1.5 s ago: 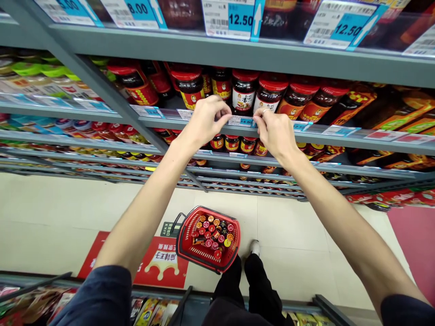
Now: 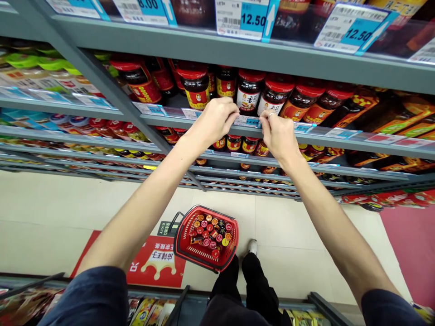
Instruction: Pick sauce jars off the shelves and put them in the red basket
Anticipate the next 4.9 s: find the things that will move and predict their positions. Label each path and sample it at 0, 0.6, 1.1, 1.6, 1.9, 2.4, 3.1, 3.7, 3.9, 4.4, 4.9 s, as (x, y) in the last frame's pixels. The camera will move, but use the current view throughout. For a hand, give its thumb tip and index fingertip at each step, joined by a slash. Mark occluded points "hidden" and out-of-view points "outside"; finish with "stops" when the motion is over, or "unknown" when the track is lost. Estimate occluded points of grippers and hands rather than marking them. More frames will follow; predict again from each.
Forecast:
dark sauce jar with orange label and yellow-red checkered lid: (215, 254) (223, 242) (225, 239) (213, 239) (219, 261) outside outside outside outside outside outside
left hand: (238, 115)/(239, 119) (214, 238)/(211, 238) (227, 241)/(227, 234) (214, 246)/(210, 237) (214, 267)/(207, 248) outside/(278, 283) outside/(247, 284) outside/(321, 319) outside/(361, 311) outside outside
right hand: (260, 119)/(257, 120) (265, 295)/(265, 288) (266, 309)/(270, 295) (260, 290)/(258, 288) (249, 262)/(242, 254) outside/(305, 286) outside/(288, 325) outside/(326, 310) outside/(373, 309) outside outside

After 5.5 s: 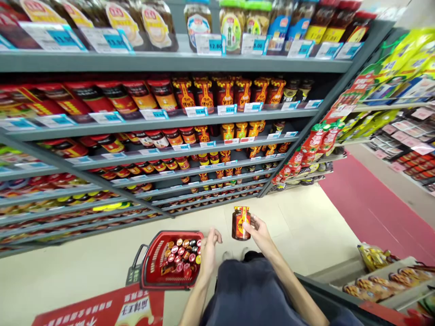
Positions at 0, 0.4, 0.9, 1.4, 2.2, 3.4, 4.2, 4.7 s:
dark sauce jar with orange label and yellow-red checkered lid: (241, 223) (240, 223) (279, 206) (310, 197) (217, 235) (215, 247) (208, 252) (115, 291)
left hand: (214, 227)/(219, 243) (219, 228)/(225, 244) (270, 208)/(269, 221) (298, 214)/(295, 212) (216, 246)/(219, 234) (211, 259)/(215, 250) (205, 265)/(209, 256) (96, 312)/(127, 286)
right hand: (244, 223)/(243, 215) (244, 223)/(242, 216) (284, 205)/(275, 200) (316, 195)/(306, 191) (218, 239)/(220, 225) (224, 249)/(217, 234) (216, 254)/(210, 238) (121, 293)/(133, 271)

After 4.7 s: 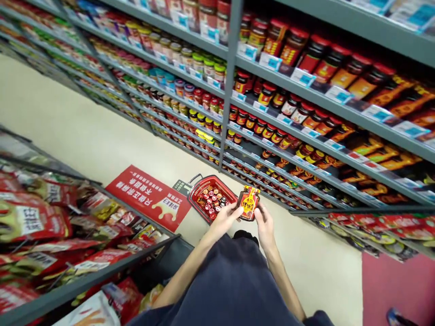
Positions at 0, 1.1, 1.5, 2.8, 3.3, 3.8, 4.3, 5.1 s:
dark sauce jar with orange label and yellow-red checkered lid: (248, 203) (247, 193) (246, 194) (253, 195) (241, 193) (236, 196) (227, 205) (232, 201)
left hand: (246, 207)/(250, 205) (240, 197)/(247, 198) (240, 199)/(247, 200) (248, 200)/(251, 204) (234, 201)/(239, 203) (230, 200)/(236, 200) (221, 209)/(228, 208) (227, 207)/(231, 203)
right hand: (257, 208)/(254, 199) (253, 199)/(252, 191) (253, 200)/(251, 192) (259, 199)/(256, 193) (246, 200)/(242, 194) (241, 201)/(239, 193) (232, 210)/(233, 200) (238, 206)/(237, 196)

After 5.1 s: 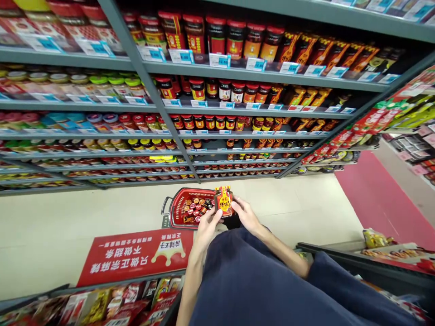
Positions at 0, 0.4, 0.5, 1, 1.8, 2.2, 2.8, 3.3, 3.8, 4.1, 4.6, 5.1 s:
dark sauce jar with orange label and yellow-red checkered lid: (224, 201) (226, 203) (232, 202) (303, 190) (302, 183) (292, 184) (278, 185) (295, 167) (313, 148) (311, 118) (303, 92) (294, 96)
left hand: (223, 209)/(225, 204) (226, 211)/(227, 208) (233, 208)/(233, 206) (310, 192)/(303, 193) (311, 184)/(297, 180) (241, 184)/(239, 182) (246, 198)/(248, 209) (268, 179)/(270, 175) (311, 142)/(301, 143) (318, 113)/(304, 114) (304, 97)/(302, 86) (294, 100)/(292, 89)
right hand: (231, 202)/(226, 193) (234, 203)/(227, 197) (239, 202)/(233, 195) (310, 189)/(298, 186) (309, 183)/(300, 179) (300, 183)/(291, 181) (286, 183)/(278, 179) (303, 168)/(295, 165) (321, 148)/(312, 145) (321, 115)/(310, 112) (301, 101)/(304, 83) (295, 102)/(297, 87)

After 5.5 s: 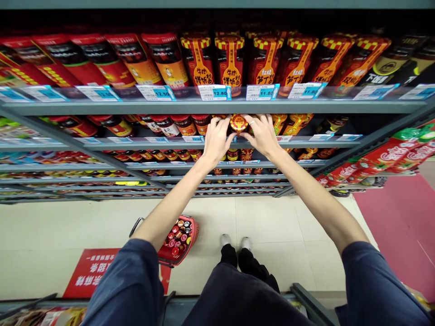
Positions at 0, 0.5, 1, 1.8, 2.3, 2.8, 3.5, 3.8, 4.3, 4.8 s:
left hand: (237, 133)/(232, 117) (229, 121)/(225, 119) (224, 123)/(223, 118) (222, 130)/(219, 116) (219, 128)/(219, 116) (222, 121)/(223, 117) (221, 122)/(221, 117) (222, 122)/(223, 117) (222, 121)/(222, 117) (225, 123)/(224, 115)
right hand: (241, 134)/(241, 116) (236, 130)/(242, 115) (237, 128)/(245, 116) (240, 131)/(249, 116) (242, 127)/(243, 116) (243, 121)/(239, 116) (241, 125)/(242, 115) (240, 125)/(245, 117) stops

